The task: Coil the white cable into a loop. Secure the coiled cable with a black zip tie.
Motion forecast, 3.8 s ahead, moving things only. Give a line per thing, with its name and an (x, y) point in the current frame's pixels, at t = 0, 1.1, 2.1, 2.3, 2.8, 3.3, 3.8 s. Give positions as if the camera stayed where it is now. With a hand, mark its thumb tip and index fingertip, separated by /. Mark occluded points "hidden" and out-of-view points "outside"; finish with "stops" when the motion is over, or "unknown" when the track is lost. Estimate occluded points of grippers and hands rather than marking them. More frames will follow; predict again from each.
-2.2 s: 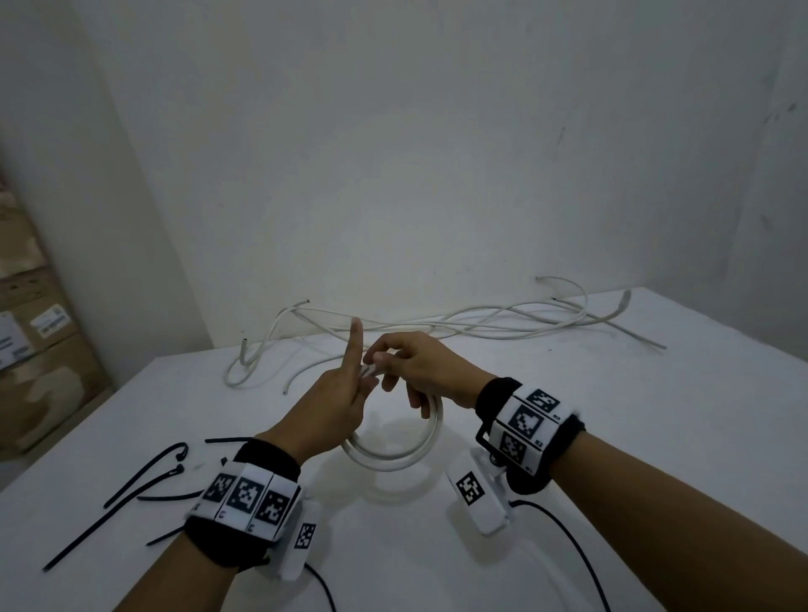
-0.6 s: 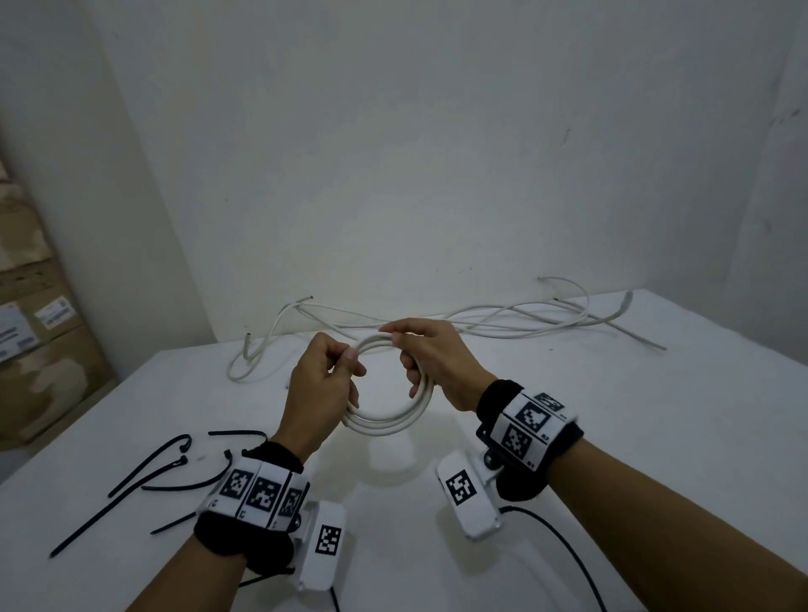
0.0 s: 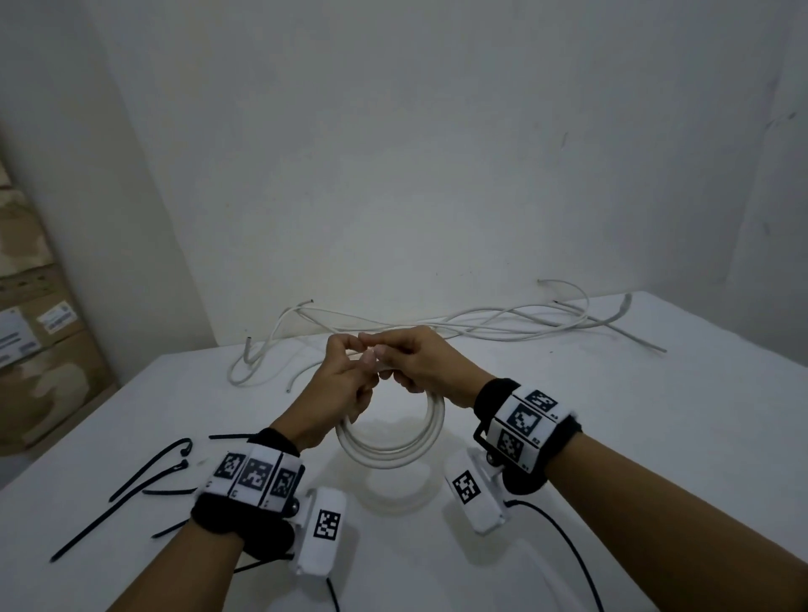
coiled white cable: (390, 418) (384, 411) (350, 379) (339, 375) (263, 395) (148, 436) (187, 421)
black zip tie: (172, 529) hidden hidden hidden hidden (161, 527) (233, 462)
left hand: (375, 345)/(369, 348) (357, 354)/(356, 370) (313, 347)/(317, 366) (298, 342)/(303, 361) (225, 353)/(224, 376) (118, 381)/(111, 406) (161, 368)/(157, 391)
right hand: (377, 347)/(359, 339) (359, 353)/(357, 352) (368, 342)/(361, 337) (364, 331)/(361, 345) (314, 355)/(302, 377) (240, 483)/(221, 481) (304, 445)/(309, 455)

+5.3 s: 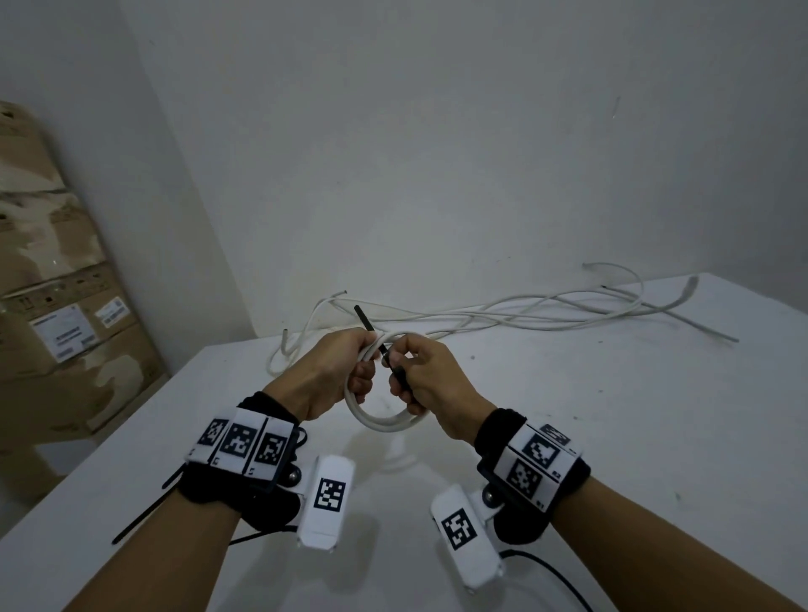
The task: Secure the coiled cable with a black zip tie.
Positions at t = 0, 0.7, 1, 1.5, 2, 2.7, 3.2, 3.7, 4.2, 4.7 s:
coiled white cable: (386, 382) (396, 401) (403, 414) (400, 417) (402, 417) (403, 420) (407, 417) (418, 427) (440, 433) (451, 417)
black zip tie: (385, 352) (377, 330) (395, 339) (391, 345) (392, 346) (395, 351) (403, 362) (402, 373) (417, 346) (428, 340)
left hand: (369, 334)/(377, 355) (389, 337)/(384, 344) (400, 348)/(406, 346) (398, 354)/(392, 361) (394, 350)/(398, 359) (392, 350)/(393, 367) (396, 351)/(401, 365) (395, 371)/(399, 372) (417, 369)/(407, 374) (422, 356)/(414, 358)
right hand: (397, 354)/(392, 366) (397, 342)/(389, 356) (401, 342)/(394, 345) (399, 357)/(400, 364) (399, 351)/(396, 362) (399, 351)/(395, 369) (404, 357)/(406, 375) (396, 349)/(399, 354) (410, 303)/(413, 309) (426, 318)/(434, 329)

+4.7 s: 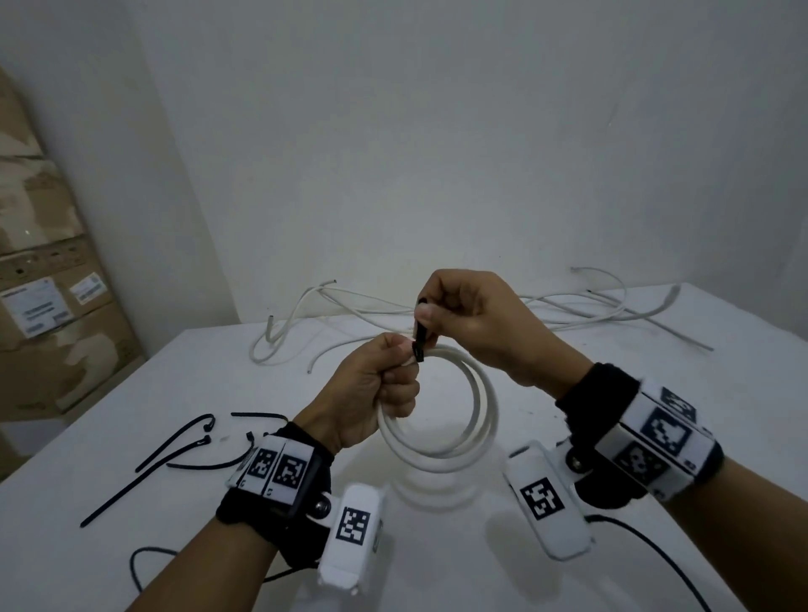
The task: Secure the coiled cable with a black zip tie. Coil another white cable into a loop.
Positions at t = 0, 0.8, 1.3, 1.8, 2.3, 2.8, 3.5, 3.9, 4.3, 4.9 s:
coiled white cable: (438, 409) (459, 453) (474, 465) (437, 398) (428, 416) (424, 450) (423, 389) (428, 388) (416, 409) (413, 417)
black zip tie: (420, 332) (445, 347) (457, 362) (393, 312) (380, 327) (422, 341) (390, 307) (402, 327) (421, 365) (417, 363)
left hand: (413, 347)/(404, 349) (447, 374)/(461, 380) (467, 378)/(467, 395) (410, 327)/(418, 339) (392, 334)/(406, 352) (427, 354)/(434, 376) (405, 318)/(413, 336) (407, 392)/(405, 396) (397, 408)/(377, 389) (395, 414)/(373, 403)
right hand: (420, 309)/(427, 321) (432, 300)/(441, 308) (447, 321)/(454, 327) (442, 314)/(433, 361) (434, 345)/(434, 379) (400, 333)/(419, 341) (425, 299)/(423, 342) (440, 370)/(443, 375) (443, 411)/(450, 409) (437, 403)/(444, 401)

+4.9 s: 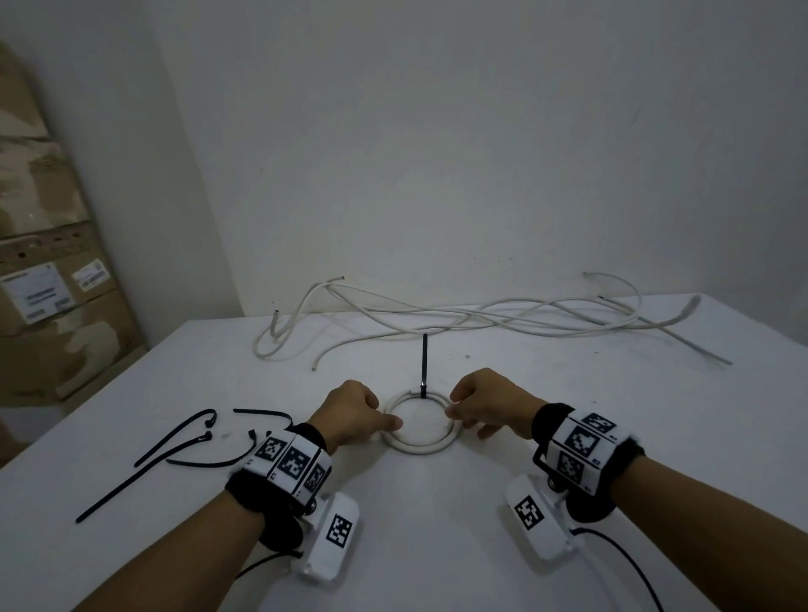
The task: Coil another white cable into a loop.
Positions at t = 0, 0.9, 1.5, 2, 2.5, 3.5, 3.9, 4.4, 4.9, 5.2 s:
long white cable: (490, 317) (490, 317) (499, 197) (494, 31) (482, 53) (407, 168) (391, 303) (403, 234) (377, 165) (408, 212)
left hand: (402, 419)/(379, 406) (447, 299)/(438, 287) (466, 266)/(453, 222) (445, 185)/(427, 175) (404, 73)/(418, 103) (402, 179)/(423, 220) (387, 258)/(380, 292) (390, 297)/(373, 307) (376, 290)/(358, 277) (359, 279)/(361, 298)
right hand: (446, 410)/(453, 407) (521, 313)/(528, 320) (533, 200)/(530, 208) (548, 36)/(554, 47) (523, 183)/(523, 205) (441, 344)/(460, 373) (499, 307)/(506, 337) (551, 261)/(538, 269) (521, 290)/(528, 298) (581, 273)/(579, 273)

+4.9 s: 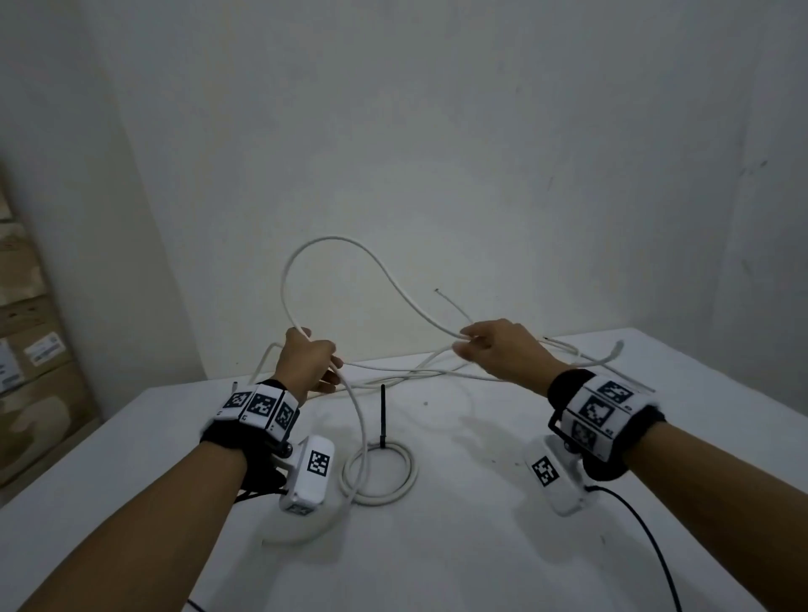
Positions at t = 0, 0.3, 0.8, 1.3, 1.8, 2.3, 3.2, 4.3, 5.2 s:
long white cable: (322, 240) (352, 279) (426, 371) (456, 365) (438, 310) (382, 282) (334, 296) (306, 336) (275, 325)
left hand: (330, 347)/(314, 336) (314, 338)/(316, 356) (409, 341)/(409, 380) (441, 301)/(438, 324) (333, 253)/(336, 268) (335, 285)/(356, 316) (322, 317)/(265, 331) (259, 289)/(284, 292) (207, 274)/(218, 291)
right hand: (456, 340)/(466, 345) (507, 321)/(504, 322) (481, 328)/(484, 307) (462, 314)/(451, 300) (472, 382)/(472, 394) (410, 294)/(393, 313) (364, 301)/(355, 314) (321, 367)/(337, 381) (322, 311)/(318, 314)

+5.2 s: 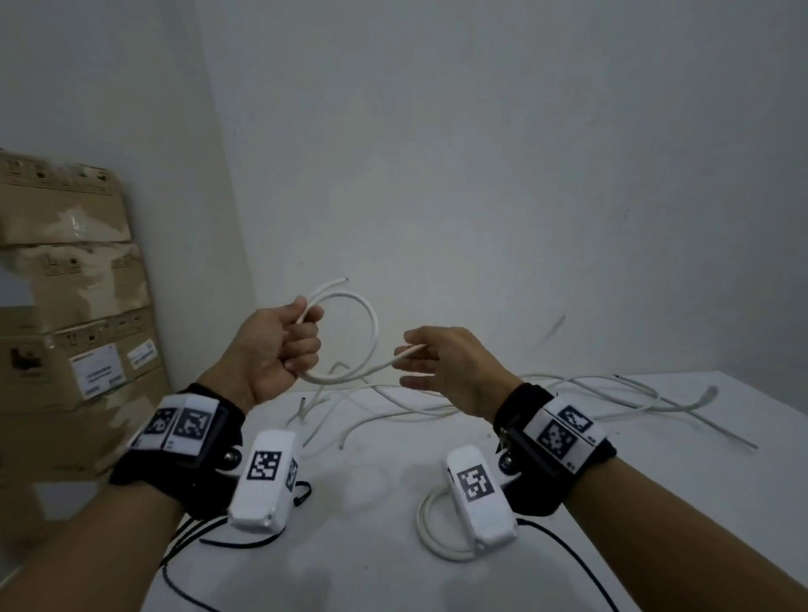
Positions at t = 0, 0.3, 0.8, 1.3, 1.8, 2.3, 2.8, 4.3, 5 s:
long white cable: (360, 348) (398, 402) (424, 422) (428, 442) (423, 434) (409, 398) (384, 390) (424, 327) (418, 333)
left hand: (305, 298)/(315, 314) (333, 353)/(338, 374) (370, 375)/(375, 398) (392, 408)/(398, 433) (397, 409)/(409, 437) (383, 396)/(395, 416) (367, 386)/(392, 402) (332, 381)/(315, 426) (423, 308)/(437, 337)
right hand: (406, 337)/(403, 341) (461, 322)/(464, 308) (448, 356)/(448, 356) (418, 380)/(409, 390) (428, 362)/(425, 374) (413, 350)/(410, 355) (416, 396)/(406, 397) (427, 306)/(443, 334) (414, 241)/(416, 253)

